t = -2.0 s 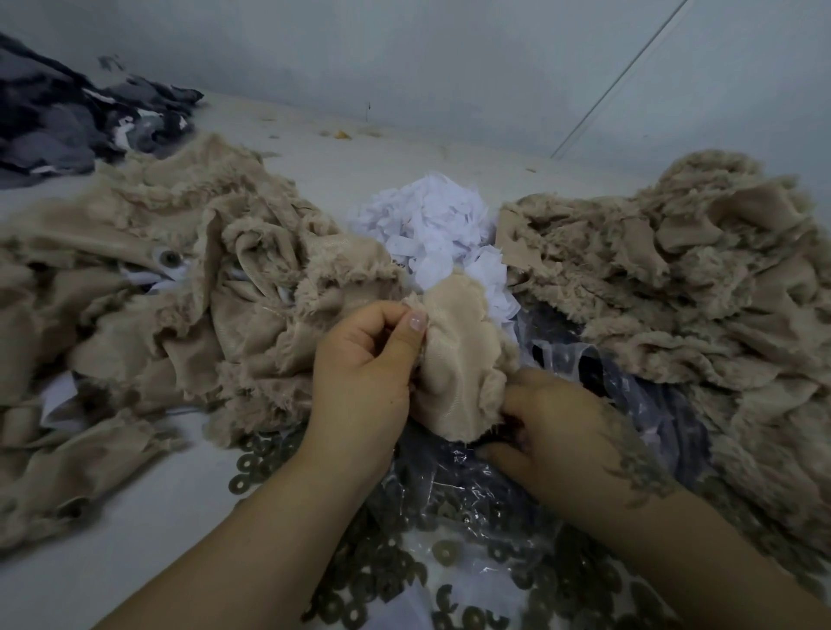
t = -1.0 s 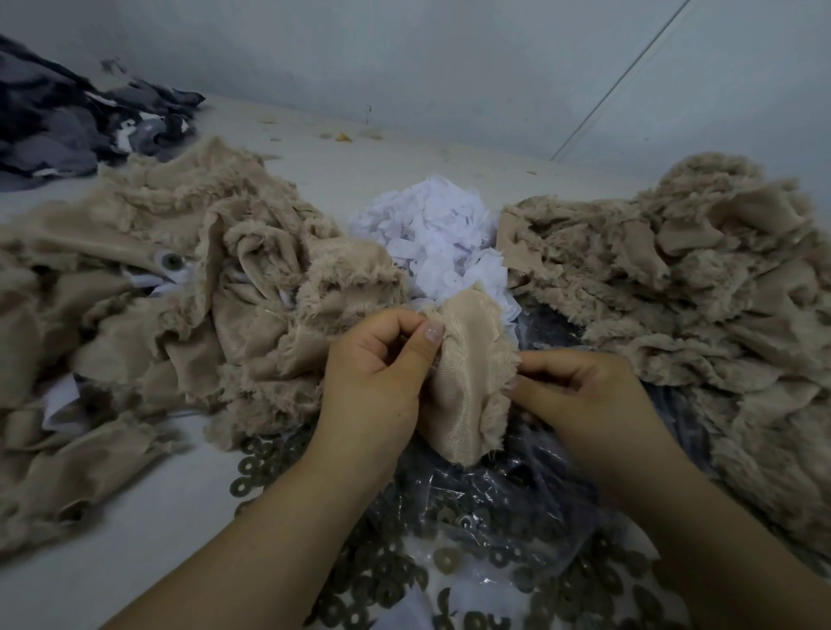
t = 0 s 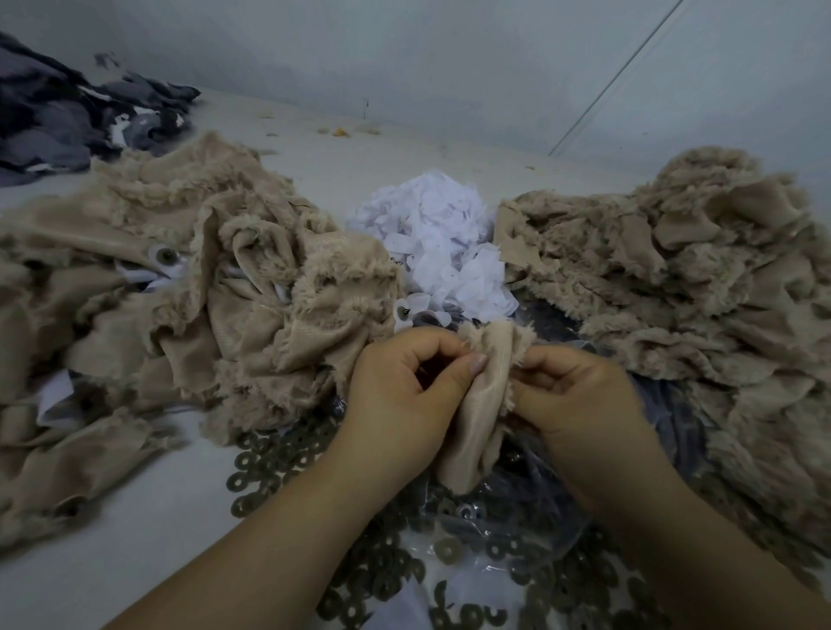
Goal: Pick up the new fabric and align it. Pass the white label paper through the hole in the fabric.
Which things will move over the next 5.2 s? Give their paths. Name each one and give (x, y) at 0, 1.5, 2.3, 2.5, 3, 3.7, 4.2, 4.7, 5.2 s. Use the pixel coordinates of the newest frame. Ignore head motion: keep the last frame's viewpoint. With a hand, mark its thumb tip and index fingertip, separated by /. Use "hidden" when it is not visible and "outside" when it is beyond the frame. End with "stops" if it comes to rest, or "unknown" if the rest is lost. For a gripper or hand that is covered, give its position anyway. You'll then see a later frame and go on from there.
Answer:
tan plush fabric piece: (482, 403) (480, 424) (475, 428) (490, 420) (477, 420) (461, 415) stops
left hand: (481, 355)/(485, 365) (486, 384)/(485, 374) (461, 382)/(478, 375) (478, 381)/(501, 357) (450, 365)/(477, 358) (459, 312)/(479, 317) (466, 298)/(494, 299) (463, 310)/(482, 312) (471, 297)/(476, 309)
right hand: (486, 382)/(483, 360) (497, 366)/(498, 349) (486, 377)/(488, 357) (493, 372)/(499, 345) (487, 381)/(476, 353) (482, 381)/(474, 354) (480, 383)/(471, 355) (477, 386)/(471, 358) (469, 388)/(466, 357)

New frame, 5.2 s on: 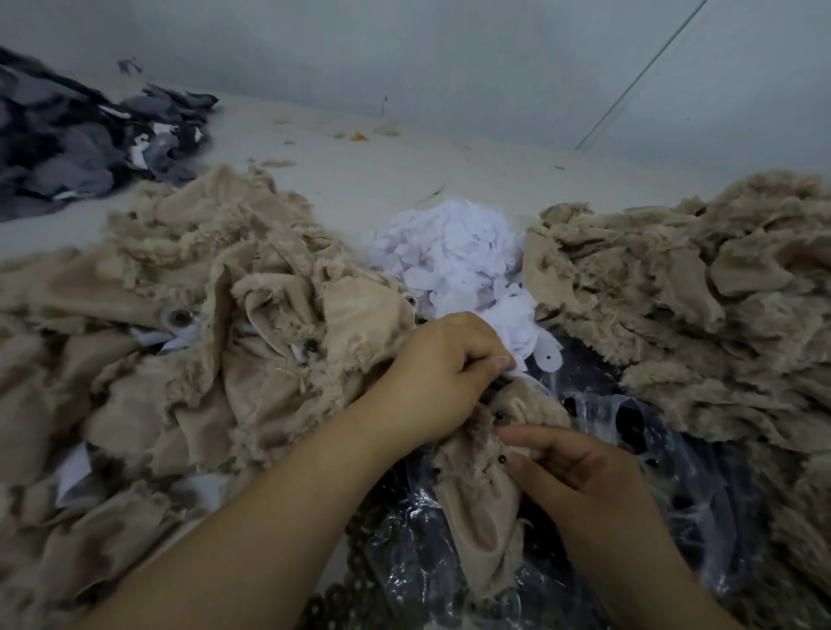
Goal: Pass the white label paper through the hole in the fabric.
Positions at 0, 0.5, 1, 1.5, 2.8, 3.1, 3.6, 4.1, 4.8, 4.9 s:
tan plush fabric piece: (483, 494) (484, 498) (480, 482) (472, 453) (480, 470) (477, 462) (484, 467) (498, 493) (494, 506) (489, 512)
white label strip with holes: hidden hidden hidden hidden hidden hidden hidden (514, 371) (501, 387) (498, 386)
left hand: (500, 354)/(506, 365) (499, 339)/(517, 345) (461, 372)/(505, 340) (465, 366)/(489, 338) (480, 364)/(514, 330) (506, 345)/(514, 355) (490, 354)/(509, 338) (482, 359)/(504, 347) (468, 359)/(487, 338) (467, 352)/(479, 337)
right hand: (498, 457)/(495, 431) (499, 460)/(495, 434) (495, 440)/(514, 370) (486, 404)/(490, 344) (504, 414)/(508, 390) (497, 404)/(503, 339) (503, 404)/(503, 381) (531, 440)/(508, 414) (511, 467)/(510, 441) (506, 468)/(505, 441)

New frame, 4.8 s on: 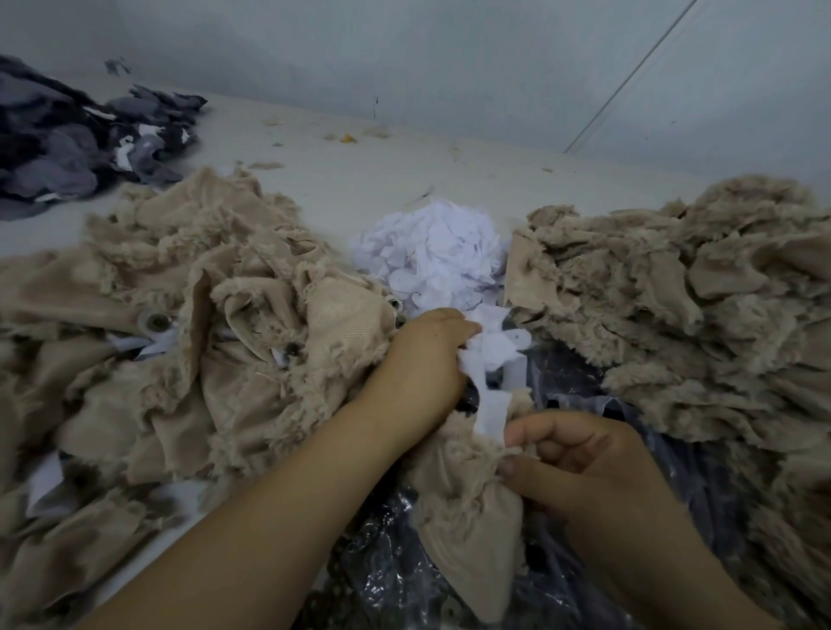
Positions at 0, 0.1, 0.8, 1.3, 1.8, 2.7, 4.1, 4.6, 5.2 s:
tan plush fabric piece: (470, 510) (466, 517) (476, 529) (470, 539) (469, 531) (470, 538) (465, 530) (469, 530) (473, 529)
white label strip with holes: (484, 390) (481, 388) (493, 405) (497, 411) (511, 403) (495, 424) (502, 425) (493, 434) (539, 420)
left hand: (451, 362)/(471, 341) (450, 356)/(463, 340) (476, 382)/(447, 418) (503, 387)/(507, 409) (503, 426)/(504, 431) (493, 407)/(507, 384) (517, 390)/(497, 435) (503, 425)/(497, 416) (540, 389)/(533, 375)
right hand: (488, 471)/(487, 445) (483, 473)/(482, 445) (493, 457)/(493, 430) (480, 476)/(478, 457) (487, 464)/(495, 406) (483, 459)/(505, 417) (494, 457)/(480, 435) (494, 456)/(481, 443) (497, 451)/(488, 443)

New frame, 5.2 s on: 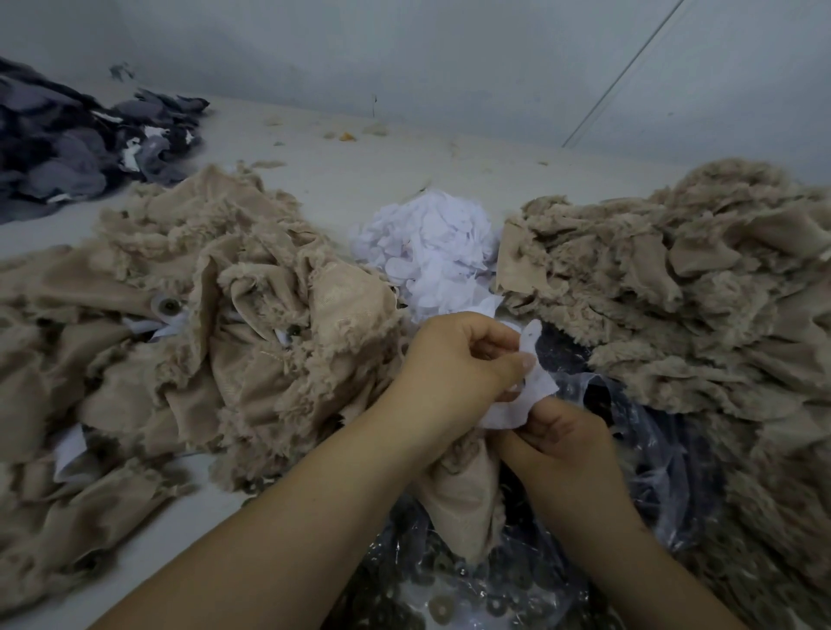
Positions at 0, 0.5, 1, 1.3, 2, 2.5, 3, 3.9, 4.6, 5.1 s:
white label strip with holes: (525, 390) (501, 405) (518, 420) (517, 412) (517, 409) (526, 398) (538, 412) (537, 413) (532, 412) (541, 411)
left hand: (526, 361)/(520, 348) (483, 412)/(473, 409) (506, 411)/(498, 424) (503, 415)/(494, 424) (496, 408)/(482, 424) (496, 399)/(484, 414) (479, 407)/(480, 427) (476, 400)/(475, 415) (476, 415)/(482, 424) (481, 406)/(484, 415)
right hand: (488, 422)/(478, 413) (486, 423)/(478, 397) (486, 413)/(473, 399) (484, 420)/(480, 393) (488, 418)/(492, 397) (496, 416)/(486, 394) (499, 417)/(490, 393) (491, 418)/(487, 402) stops

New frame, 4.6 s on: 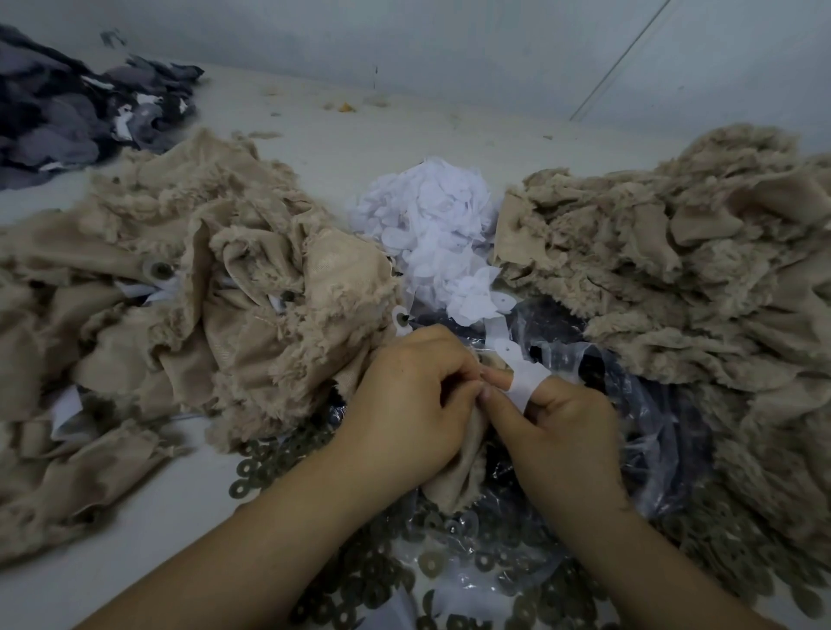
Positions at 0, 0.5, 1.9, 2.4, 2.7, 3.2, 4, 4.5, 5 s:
tan plush fabric piece: (465, 452) (459, 446) (444, 424) (441, 431) (440, 428) (443, 416) (441, 418) (457, 420) (448, 461)
white fabric scrap: (391, 612) (391, 612) (391, 612) (391, 612) (391, 612) (391, 612) (414, 552) (429, 511) (448, 434)
left hand: (468, 380)/(474, 388) (473, 372)/(476, 380) (384, 467)/(378, 464) (369, 473)/(377, 480) (439, 574)/(441, 558) (441, 522)/(442, 532) outside/(467, 617) (449, 482)/(455, 476) (447, 396)/(458, 396)

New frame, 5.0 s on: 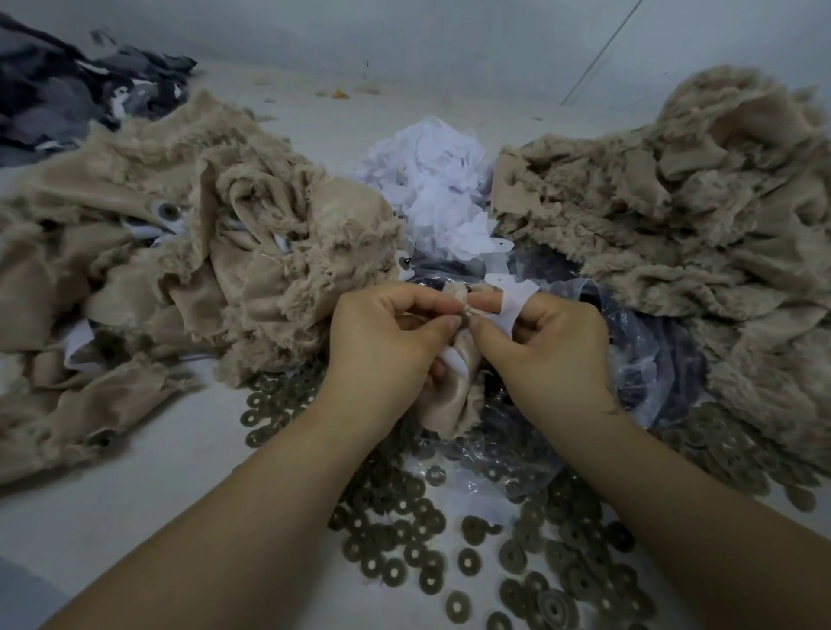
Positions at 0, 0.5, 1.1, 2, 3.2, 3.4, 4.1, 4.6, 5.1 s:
tan plush fabric piece: (454, 379) (465, 382) (468, 380) (447, 388) (456, 367) (460, 364) (473, 337) (477, 319) (479, 337)
white label strip with holes: (514, 299) (520, 303) (522, 295) (489, 300) (469, 332) (455, 351) (443, 343) (463, 353) (455, 368)
white fabric scrap: (453, 361) (458, 377) (455, 379) (452, 539) stops
olive plastic washer: (464, 310) hidden hidden hidden (453, 296) (463, 304) (478, 309) hidden hidden
left hand: (452, 319)/(462, 312) (462, 321)/(463, 312) (467, 330)/(469, 323) (466, 312)/(448, 316) (452, 308)/(443, 317) (445, 311)/(441, 318) (448, 309)/(449, 319) (476, 315)/(470, 311) (467, 322)/(468, 316)
right hand: (473, 315)/(469, 294) (472, 311)/(464, 301) (478, 312)/(467, 301) (458, 323)/(455, 295) (500, 274)/(487, 325) (502, 268)/(447, 293) (494, 287)/(459, 287) (470, 296)/(452, 300) (483, 291)/(443, 297)

